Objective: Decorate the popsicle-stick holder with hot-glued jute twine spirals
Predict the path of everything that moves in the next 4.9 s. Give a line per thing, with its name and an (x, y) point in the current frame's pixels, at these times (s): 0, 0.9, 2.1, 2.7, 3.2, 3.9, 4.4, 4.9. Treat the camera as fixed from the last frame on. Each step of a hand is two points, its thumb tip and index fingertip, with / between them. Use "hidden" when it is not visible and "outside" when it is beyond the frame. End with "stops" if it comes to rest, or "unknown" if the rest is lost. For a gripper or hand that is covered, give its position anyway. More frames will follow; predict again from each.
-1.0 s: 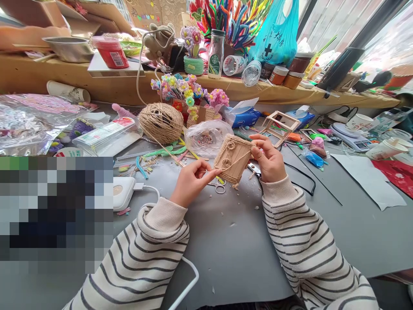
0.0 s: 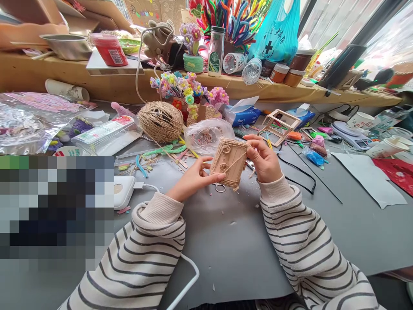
popsicle-stick holder with twine spirals: (229, 162) (225, 158) (225, 159) (235, 151) (230, 154) (228, 156) stops
short jute twine strand: (235, 162) (232, 162) (231, 159) (237, 159) (233, 162) (231, 156) stops
left hand: (224, 175)/(217, 159) (224, 175)/(221, 161) (220, 167)/(215, 158) (223, 177)/(220, 180) (225, 180)/(223, 181) (223, 177)/(223, 165) (223, 176)/(223, 164) (222, 172)/(215, 167)
right hand: (248, 149)/(244, 149) (245, 148)/(240, 143) (244, 149)/(241, 147) (250, 145)/(250, 145) (244, 147)/(244, 147) (242, 150)/(241, 148) stops

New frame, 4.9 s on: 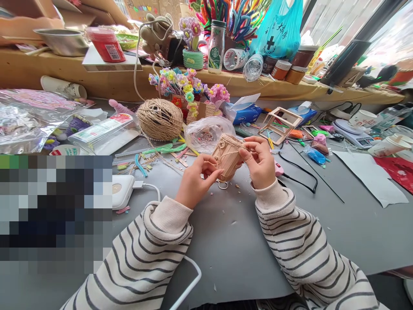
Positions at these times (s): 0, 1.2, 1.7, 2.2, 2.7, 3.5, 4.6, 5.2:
popsicle-stick holder with twine spirals: (227, 157) (220, 161) (220, 162) (218, 163) (219, 163) (220, 164) (203, 154) (202, 155)
pink hot glue gun: (278, 168) (278, 168) (278, 168) (278, 168) (278, 168) (278, 168) (262, 154) (266, 148)
short jute twine strand: (229, 155) (228, 156) (227, 156) (227, 157) (226, 158) (225, 159) (203, 143) hidden
left hand: (223, 171)/(215, 166) (225, 166)/(210, 145) (227, 167)/(205, 147) (225, 168)/(204, 148) (225, 168)/(204, 149) (222, 163)/(205, 149) (195, 147)/(196, 144) (183, 145)/(202, 139)
right hand: (241, 150)/(240, 148) (242, 151)/(237, 150) (239, 150)/(236, 146) (238, 151)/(233, 145) (231, 155)/(234, 147) (228, 155)/(233, 151) (258, 159)/(270, 158) (265, 155)/(272, 154)

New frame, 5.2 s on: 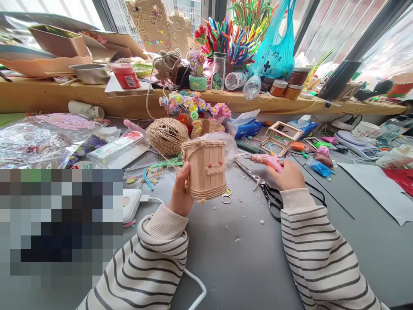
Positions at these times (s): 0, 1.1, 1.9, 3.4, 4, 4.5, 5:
pink hot glue gun: (269, 161) (260, 159) (259, 161) (264, 160) stops
left hand: (189, 161)/(206, 154) (219, 176)/(194, 159) (218, 175)/(195, 160) (214, 171)/(196, 162) stops
right hand: (268, 168)/(275, 166) (260, 166)/(251, 173) (262, 167)/(251, 172) (255, 169)/(268, 153) stops

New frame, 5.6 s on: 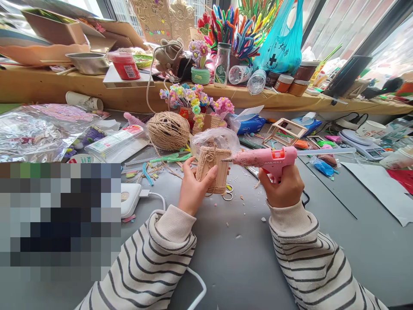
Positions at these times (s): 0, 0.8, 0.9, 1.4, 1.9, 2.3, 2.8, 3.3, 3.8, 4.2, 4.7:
popsicle-stick holder with twine spirals: (213, 170) (212, 169) (212, 169) (213, 169) (212, 169) (213, 169) (213, 169) (212, 168) (205, 163) (200, 161) (214, 169)
pink hot glue gun: (271, 159) (273, 158) (273, 158) (276, 160) (277, 162) (278, 163) (279, 163) (277, 163) (277, 151) (266, 163) (282, 182)
left hand: (216, 167)/(197, 158) (216, 167)/(196, 158) (216, 167)/(196, 158) (216, 167)/(196, 158) (215, 167)/(196, 158) (214, 167)/(196, 158) (215, 167)/(197, 158) (212, 164)/(197, 159) (198, 157)/(196, 153) (191, 156)/(193, 149) (215, 167)/(198, 157)
right hand: (263, 168)/(274, 152) (264, 167)/(279, 151) (265, 167)/(279, 151) (267, 168)/(280, 152) (266, 169)/(282, 155) (267, 169)/(283, 155) (268, 169)/(285, 155) (268, 168)/(285, 156) (266, 160)/(277, 162) (260, 171)/(267, 172) (244, 152)/(245, 149)

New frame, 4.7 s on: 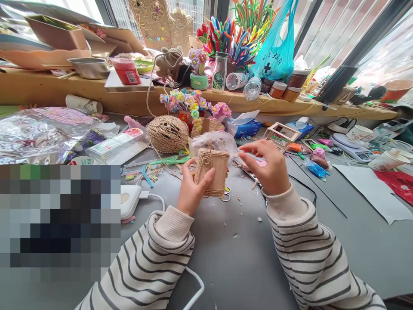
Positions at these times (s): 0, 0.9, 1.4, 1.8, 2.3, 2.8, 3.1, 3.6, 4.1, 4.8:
short jute twine strand: (217, 160) (218, 161) (220, 162) (221, 163) (221, 163) (222, 164) (222, 164) (224, 165) (225, 166) (226, 169)
right hand: (241, 155)/(242, 152) (229, 157)/(224, 158) (235, 158)/(229, 161) (235, 161)/(232, 162) (235, 162)/(233, 162) (235, 161)/(233, 162) (234, 161)/(234, 163) (232, 162)/(238, 161) (233, 162)/(238, 162) (233, 162)/(233, 160)

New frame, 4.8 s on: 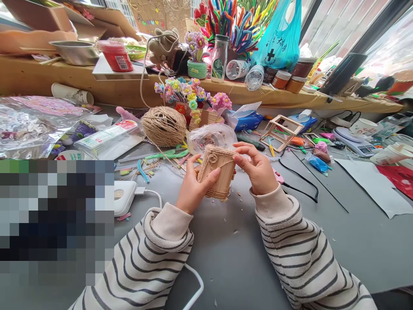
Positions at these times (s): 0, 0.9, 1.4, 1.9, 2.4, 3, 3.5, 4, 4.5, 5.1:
popsicle-stick holder with twine spirals: (217, 172) (217, 172) (218, 172) (221, 170) (220, 170) (219, 169) (222, 172) (225, 168) (235, 159) (236, 158)
left hand: (220, 168)/(202, 155) (220, 170)/(201, 155) (221, 171)/(202, 155) (222, 174)/(204, 154) (224, 178)/(203, 154) (222, 176)/(202, 153) (224, 180)/(206, 154) (221, 179)/(207, 157) (216, 174)/(212, 172) (223, 180)/(221, 183)
right hand: (233, 156)/(233, 155) (232, 159)/(230, 155) (227, 162)/(232, 159) (232, 157)/(235, 153) (231, 157)/(234, 154) (230, 158)/(233, 155) (227, 173)/(229, 158) (232, 169)/(232, 159) (240, 160)/(244, 152) (242, 159)/(246, 152)

